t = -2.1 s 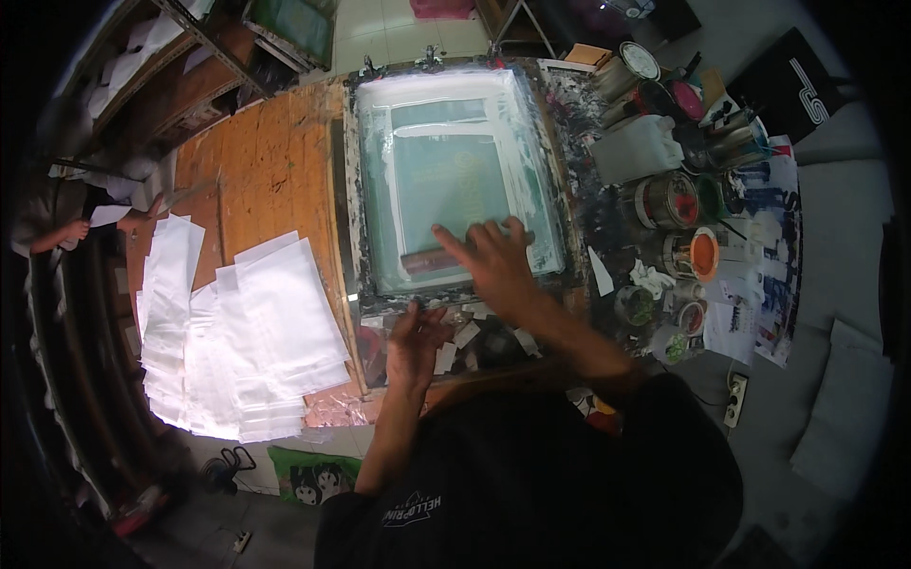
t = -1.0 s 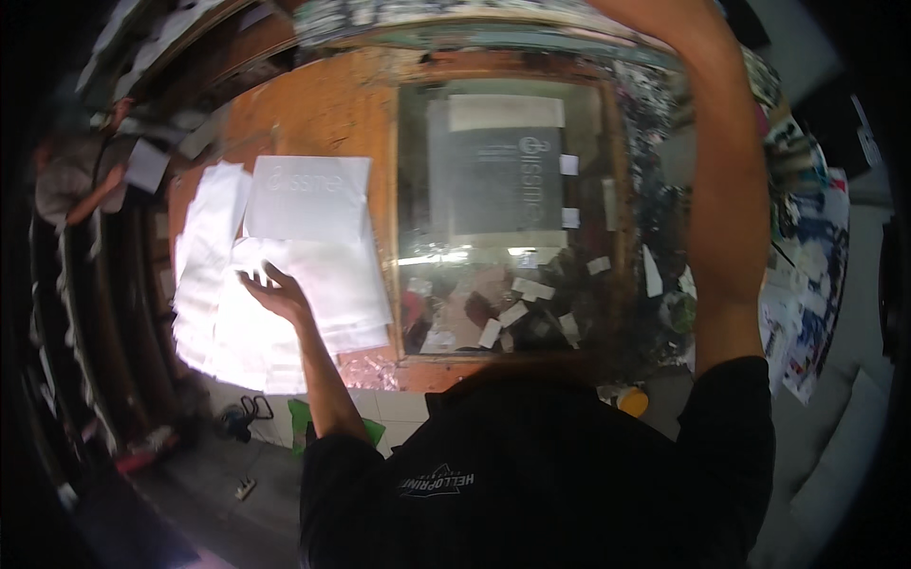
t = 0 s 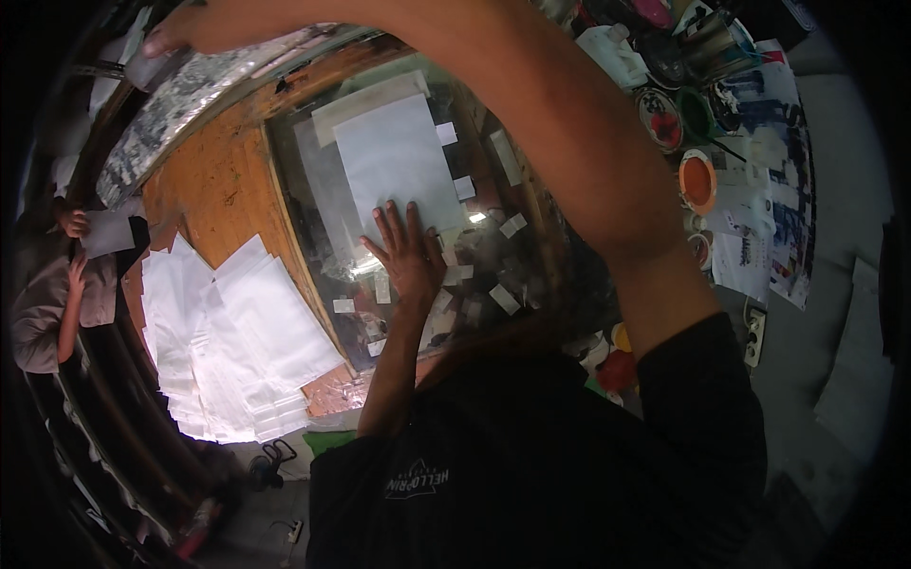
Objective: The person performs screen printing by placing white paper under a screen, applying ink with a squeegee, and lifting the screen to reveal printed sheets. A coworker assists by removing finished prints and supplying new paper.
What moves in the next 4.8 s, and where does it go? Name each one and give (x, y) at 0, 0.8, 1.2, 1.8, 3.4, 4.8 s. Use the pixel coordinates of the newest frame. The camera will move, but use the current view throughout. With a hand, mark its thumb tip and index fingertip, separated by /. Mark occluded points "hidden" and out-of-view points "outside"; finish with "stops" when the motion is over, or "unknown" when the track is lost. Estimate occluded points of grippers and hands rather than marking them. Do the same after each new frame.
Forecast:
hinged screen printing frame: (285, 50) (386, 154) (385, 157) (379, 163) (281, 60) (388, 156)
squeegee: (178, 50) (377, 74) (374, 123) (401, 247) hidden (399, 219)
white sheet: (396, 166) hidden hidden hidden (175, 300) (175, 300)
left hand: (423, 233)/(405, 208) (377, 286)/(389, 280) (375, 293)/(388, 282) (364, 302)/(372, 288) (431, 191)/(410, 164) (367, 282)/(387, 275)
right hand: (193, 23)/(236, 19) (392, 84)/(372, 78) (384, 129)/(366, 126) (404, 262)/(386, 239) (153, 67)/(232, 41) (406, 227)/(369, 205)

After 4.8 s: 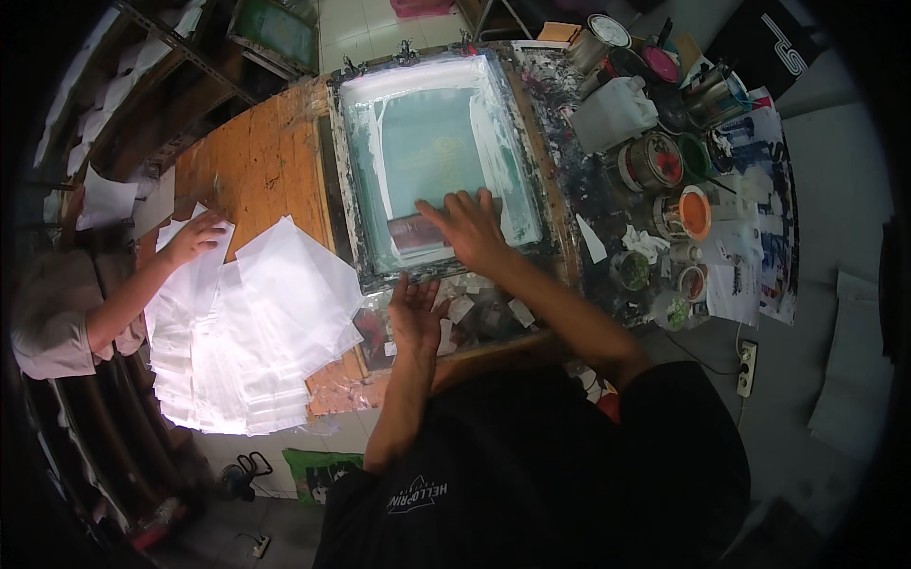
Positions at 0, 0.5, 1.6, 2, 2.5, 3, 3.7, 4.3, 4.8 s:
hinged screen printing frame: (438, 168) (438, 169) (409, 61) (358, 37) (398, 47) (420, 71) (432, 165) (437, 167) (432, 109)
squeegee: (444, 222) (422, 107) (348, 14) (336, 10) (321, 4) (357, 28) (426, 109) (453, 246) (395, 98)
white sheet: hidden hidden (441, 162) (224, 241) stops
white sheet: hidden hidden hidden (288, 302) (441, 167) (454, 170) hidden hidden (449, 186)
left hand: (400, 276)/(414, 279) (400, 278)/(414, 284) (385, 154)/(385, 147) (269, 295)/(243, 302) (469, 223)/(455, 194) (456, 244)/(441, 215) (405, 292)/(417, 284) (404, 282)/(415, 277) (353, 173)/(361, 163)
right hand: (447, 231)/(420, 202) (425, 117)/(403, 94) outside outside outside (374, 22)/(402, 27) (430, 115)/(414, 110) (457, 262)/(438, 243) (368, 110)/(413, 85)

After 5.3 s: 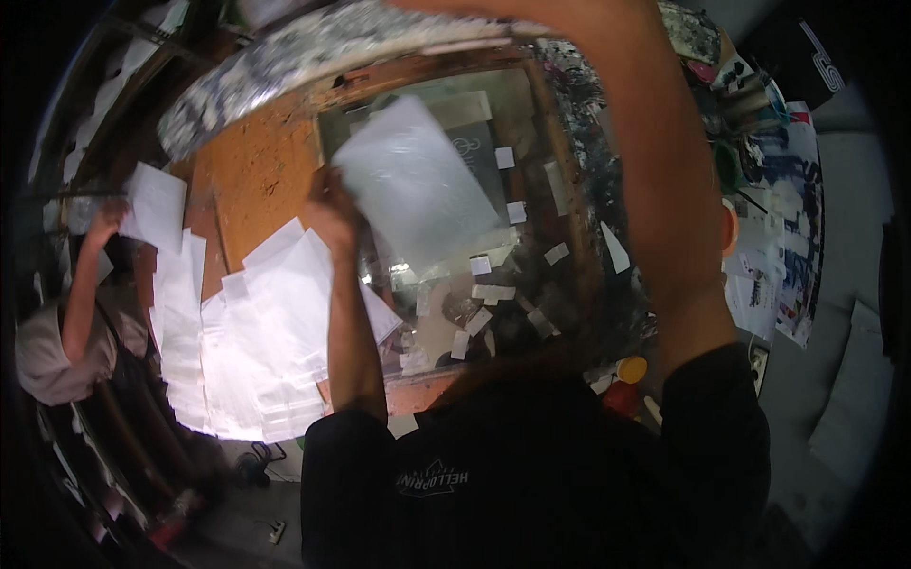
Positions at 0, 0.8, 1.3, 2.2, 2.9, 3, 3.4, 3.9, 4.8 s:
hinged screen printing frame: (384, 31) (377, 63) (392, 62) (447, 168) (446, 171) (450, 171) (423, 113) (354, 35) (425, 53)
squeegee: (344, 92) (253, 37) (272, 27) (452, 219) (462, 233) (466, 248) (379, 69) (363, 46) (326, 0)
white sheet: (420, 185) (233, 276) stops
white sheet: hidden (444, 182) (461, 195) hidden hidden hidden (445, 213) (375, 192) (197, 256)
left hand: (330, 182)/(329, 176) (478, 221)/(459, 192) (467, 246)/(454, 218) (404, 295)/(423, 293) (409, 301)/(423, 303) (406, 308)/(416, 308) (351, 165)/(348, 154) (302, 200)/(300, 197) (465, 240)/(451, 213)
right hand: outside outside outside (454, 218)/(427, 197) (462, 234)/(430, 208) (461, 259)/(434, 229) (346, 95)/(381, 33) outside outside

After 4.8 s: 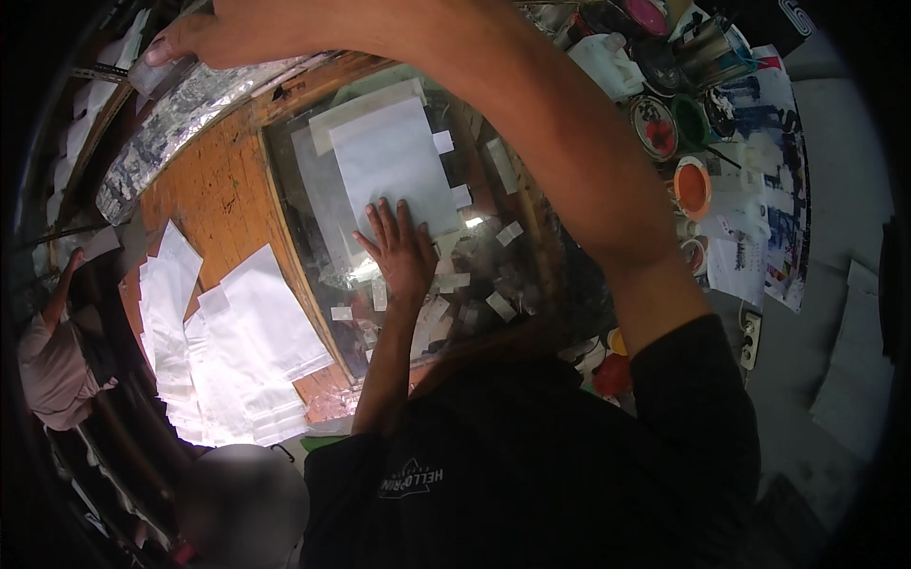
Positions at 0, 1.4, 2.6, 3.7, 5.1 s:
hinged screen printing frame: (278, 68) (386, 163) (271, 95) (279, 94) (267, 81)
squeegee: (178, 57) (391, 166) (186, 72) (164, 98) hidden
white sheet: (394, 168) hidden (393, 177) (199, 305) (199, 305)
white sheet: hidden hidden hidden (386, 168) (283, 301)
left hand: (419, 228)/(402, 203) (376, 296)/(388, 288) (342, 148)/(336, 141) (415, 210)/(384, 190) (320, 308)/(287, 300)
right hand: (219, 14)/(254, 19) (405, 178)/(381, 170) (212, 40)/(284, 34) (170, 67)/(242, 50) (196, 36)/outside

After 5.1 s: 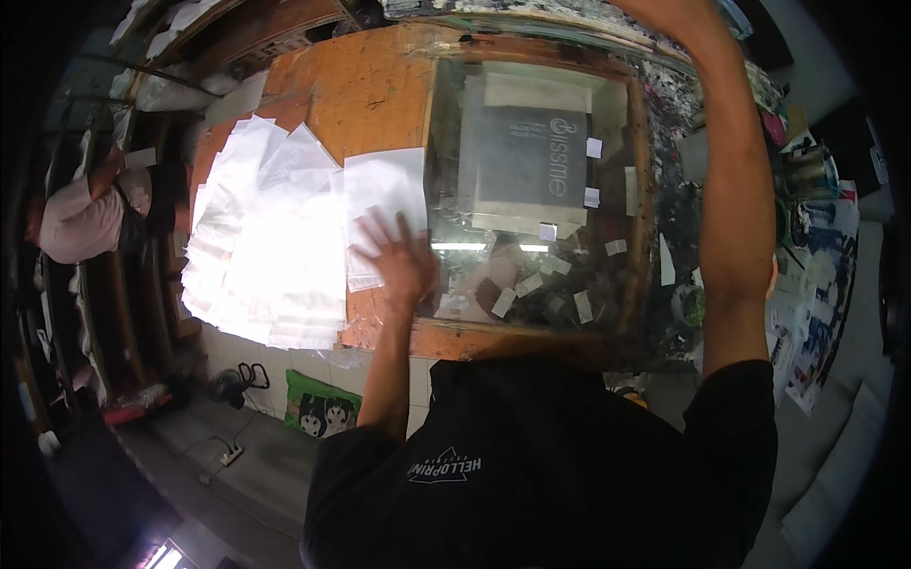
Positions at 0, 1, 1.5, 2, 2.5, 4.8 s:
hinged screen printing frame: (569, 17) (586, 20) (567, 140) (542, 143) (541, 139) (591, 18)
squeegee: hidden outside (552, 189) (539, 192) (544, 80) hidden
white sheet: (386, 213) (550, 153) hidden hidden hidden (321, 132)
white sheet: hidden (404, 199) (404, 199) (404, 199) (404, 199) (484, 153)
left hand: (416, 236)/(390, 214) (542, 219)/(533, 188) (477, 235)/(477, 216) (480, 234)/(482, 238) (477, 237)/(485, 245) (499, 208)/(481, 179)
right hand: outside outside (530, 191)/(543, 159) (542, 199)/(527, 167) (544, 93)/(531, 67) outside

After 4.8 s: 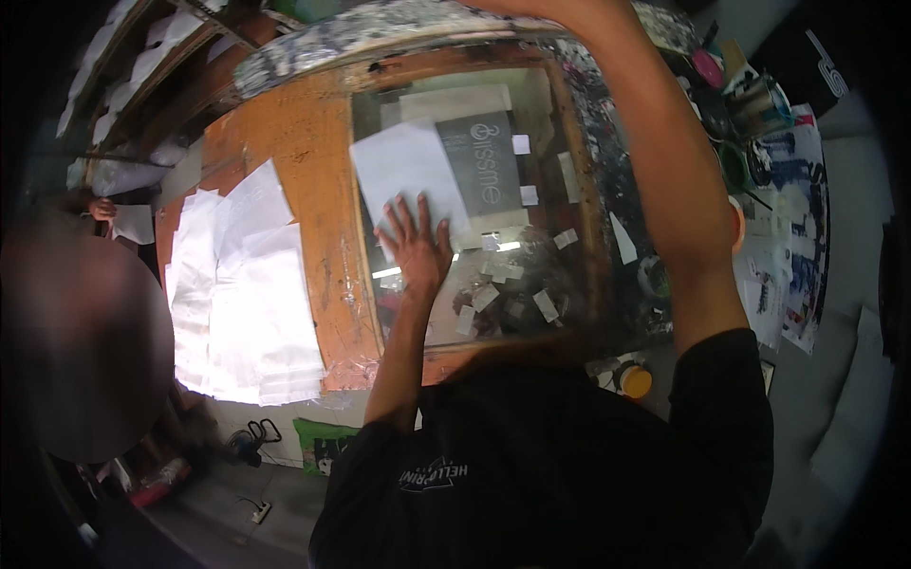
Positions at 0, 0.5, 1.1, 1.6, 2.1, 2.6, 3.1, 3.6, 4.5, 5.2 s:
hinged screen printing frame: (441, 28) (452, 16) (474, 117) (462, 154) (463, 155) (478, 143) (435, 47) (420, 10) (397, 38) (427, 21)
squeegee: hidden outside (444, 130) (458, 83) (471, 207) (471, 207) (371, 8) outside hidden hidden
white sheet: (410, 181) (464, 166) (466, 219) hidden hidden hidden (468, 163) (224, 207) stops
white sheet: hidden hidden hidden (277, 294) (277, 294) (277, 294) (277, 294) (277, 294) (397, 182) (467, 169)
left hand: (437, 231)/(413, 207) (482, 221)/(464, 196) (454, 251)/(427, 219) (423, 273)/(439, 270) (427, 271)/(438, 266) (405, 263)/(411, 252) (416, 130)/(411, 122) (218, 286)/(206, 287) (451, 203)/(419, 184) (485, 229)/(466, 201)
right hand: outside outside (429, 136)/(440, 92) (466, 86)/(449, 78) (481, 219)/(460, 202) (458, 218)/(459, 186) outside/(458, 7) outside outside outside

